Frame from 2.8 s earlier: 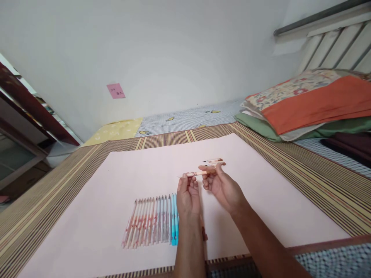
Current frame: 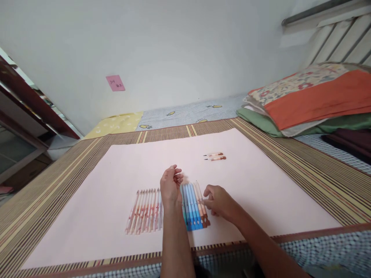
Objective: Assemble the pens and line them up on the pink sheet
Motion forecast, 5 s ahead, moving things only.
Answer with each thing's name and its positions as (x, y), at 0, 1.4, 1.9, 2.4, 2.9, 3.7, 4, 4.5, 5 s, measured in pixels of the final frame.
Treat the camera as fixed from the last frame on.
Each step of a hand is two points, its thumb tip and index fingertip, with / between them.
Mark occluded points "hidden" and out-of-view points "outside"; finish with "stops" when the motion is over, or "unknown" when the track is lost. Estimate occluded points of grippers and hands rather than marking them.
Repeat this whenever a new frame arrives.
cream pen front barrel: (215, 158) (215, 158) (215, 158) (215, 160) (218, 164) (218, 168) (211, 167) (204, 169) (201, 168)
thin white pen refill: (211, 159) (211, 159) (211, 159) (212, 160) (214, 164) (218, 165) stops
brown-topped pen rear barrel: (219, 158) (219, 158) (219, 158) (218, 161) (222, 165) (231, 170) (228, 172) stops
left hand: (175, 165)/(176, 166) (176, 165)/(177, 166) (167, 170)/(168, 170) (171, 169)/(172, 169) (176, 169)/(177, 169) (210, 169)/(208, 173) (207, 168)/(206, 173) (204, 169)/(201, 168) (196, 170)/(195, 171)
right hand: (199, 201)/(205, 198) (215, 230)/(210, 226) (228, 181)/(228, 183) (222, 161)/(217, 162) (226, 163)/(221, 164) (222, 169)/(222, 168) (215, 171)/(216, 171) (224, 168)/(221, 171) (227, 166)/(225, 170)

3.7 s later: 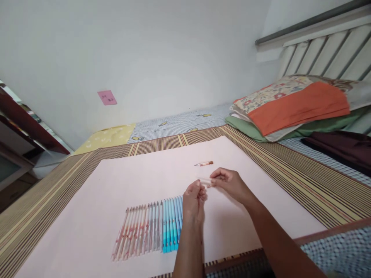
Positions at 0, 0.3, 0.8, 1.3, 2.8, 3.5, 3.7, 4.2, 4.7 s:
cream pen front barrel: (205, 181) (198, 181) (193, 182) (190, 181) stops
thin white pen refill: (206, 177) (206, 178) (207, 179) (209, 177) (202, 172) (197, 176) (196, 176) (194, 175) (197, 175)
brown-topped pen rear barrel: (214, 183) (213, 184) (212, 185) (214, 185) (214, 185) (216, 185) (216, 185) (217, 186) (213, 170)
left hand: (200, 181)/(199, 185) (197, 181)/(196, 185) (194, 181)/(192, 180) (187, 183)/(186, 183) (186, 184)/(185, 182) (189, 182)/(188, 179) (190, 180)/(188, 178) (186, 183)/(186, 181) (189, 183)/(187, 180)
right hand: (211, 180)/(212, 178) (204, 183)/(205, 183) (216, 178)/(213, 181) (218, 176)/(217, 179) (213, 162)/(214, 167) (203, 169)/(199, 170) (201, 170)/(196, 170) (223, 186)/(221, 186) (215, 171)/(216, 171)

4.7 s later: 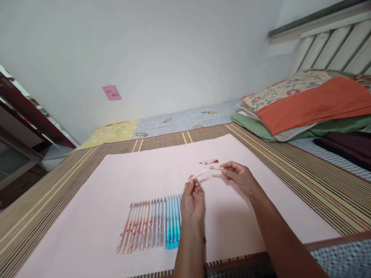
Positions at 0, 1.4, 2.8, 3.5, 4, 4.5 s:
cream pen front barrel: (194, 179) (195, 178) (196, 180) (194, 178) (187, 177) (185, 177)
brown-topped pen rear barrel: (219, 168) (214, 175) (211, 182) (210, 184) (206, 187) (202, 187)
left hand: (193, 181)/(192, 177) (196, 178)/(194, 176) (198, 176)/(197, 180) (199, 178)/(198, 177) (187, 175)/(187, 174) (185, 176)/(185, 175)
right hand: (221, 170)/(222, 169) (217, 174)/(220, 178) (210, 180)/(214, 187) (207, 180)/(210, 189) (212, 177)/(202, 183) (210, 193)/(201, 184)

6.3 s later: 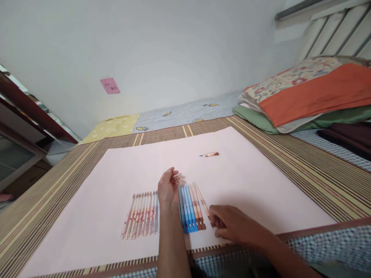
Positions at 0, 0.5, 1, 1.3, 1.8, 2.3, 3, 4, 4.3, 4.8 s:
cream pen front barrel: (209, 154) (209, 154) (209, 154) (209, 154) (208, 154) (209, 157) (210, 164) (190, 169) stops
thin white pen refill: (205, 155) (205, 155) (205, 155) (205, 155) (205, 156) (206, 158) (209, 168) (208, 168) (207, 150) (211, 161)
brown-topped pen rear barrel: (213, 154) (213, 154) (213, 154) (213, 154) (213, 154) (212, 159) (215, 168) stops
left hand: (173, 169)/(173, 168) (175, 169)/(175, 169) (177, 169)/(177, 169) (177, 169)/(177, 169) (178, 168)/(179, 168) (182, 168)/(182, 168) (196, 169)/(194, 170) (186, 169)/(185, 170) stops
right hand: (222, 232)/(217, 226) (214, 230)/(209, 228) (209, 229)/(207, 230) (209, 231)/(207, 229) (217, 159)/(213, 158) (217, 156)/(212, 156) (214, 168)/(210, 165) (217, 165)/(214, 167) (213, 157)/(211, 158) (221, 161)/(219, 165)

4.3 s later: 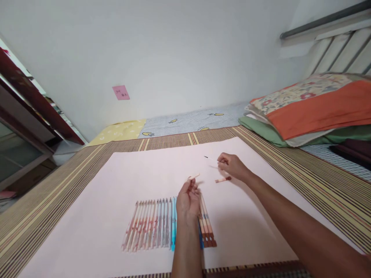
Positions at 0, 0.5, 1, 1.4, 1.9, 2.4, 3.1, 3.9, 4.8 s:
cream pen front barrel: (193, 178) (196, 179) (197, 180) (200, 181) (205, 181) (198, 176) (202, 178) (203, 183) (210, 183)
thin white pen refill: (214, 160) (220, 172) (215, 177) (215, 179) (219, 180) (202, 169) (210, 172) (214, 183) hidden
brown-topped pen rear barrel: (223, 179) (223, 179) (223, 179) (223, 179) (223, 179) (223, 179) (231, 174) (233, 183) (237, 174)
left hand: (191, 179)/(191, 178) (192, 178)/(193, 180) (199, 178)/(199, 179) (206, 180)/(205, 177) (211, 181)/(210, 181) (197, 179)/(198, 179) (197, 180)/(199, 181) (205, 179)/(202, 185) (208, 179)/(209, 179)
right hand: (220, 167)/(218, 168) (230, 172)/(228, 176) (226, 175)/(226, 182) (225, 174)/(221, 169) (227, 175)/(226, 185) (231, 171)/(225, 167) (227, 174)/(225, 174) (228, 184)/(225, 185) (222, 176)/(220, 179)

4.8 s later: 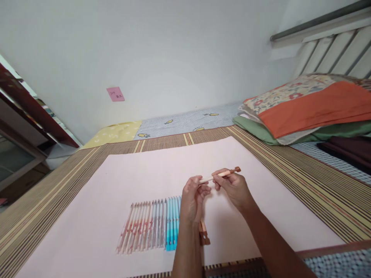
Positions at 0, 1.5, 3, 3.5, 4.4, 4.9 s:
cream pen front barrel: (202, 182) (201, 182) (196, 180) (195, 179) (210, 193) (204, 205)
brown-topped pen rear barrel: (227, 173) (224, 169) (222, 175) (222, 180) (227, 218) (212, 232)
left hand: (200, 179)/(203, 179) (206, 180)/(204, 181) (199, 178)/(199, 180) (198, 177)/(198, 180) (171, 180)/(172, 179) outside
right hand: (214, 175)/(213, 178) (214, 173)/(211, 173) (235, 164)/(212, 173) (236, 165)/(211, 174) (212, 208)/(218, 207) (207, 215)/(210, 213)

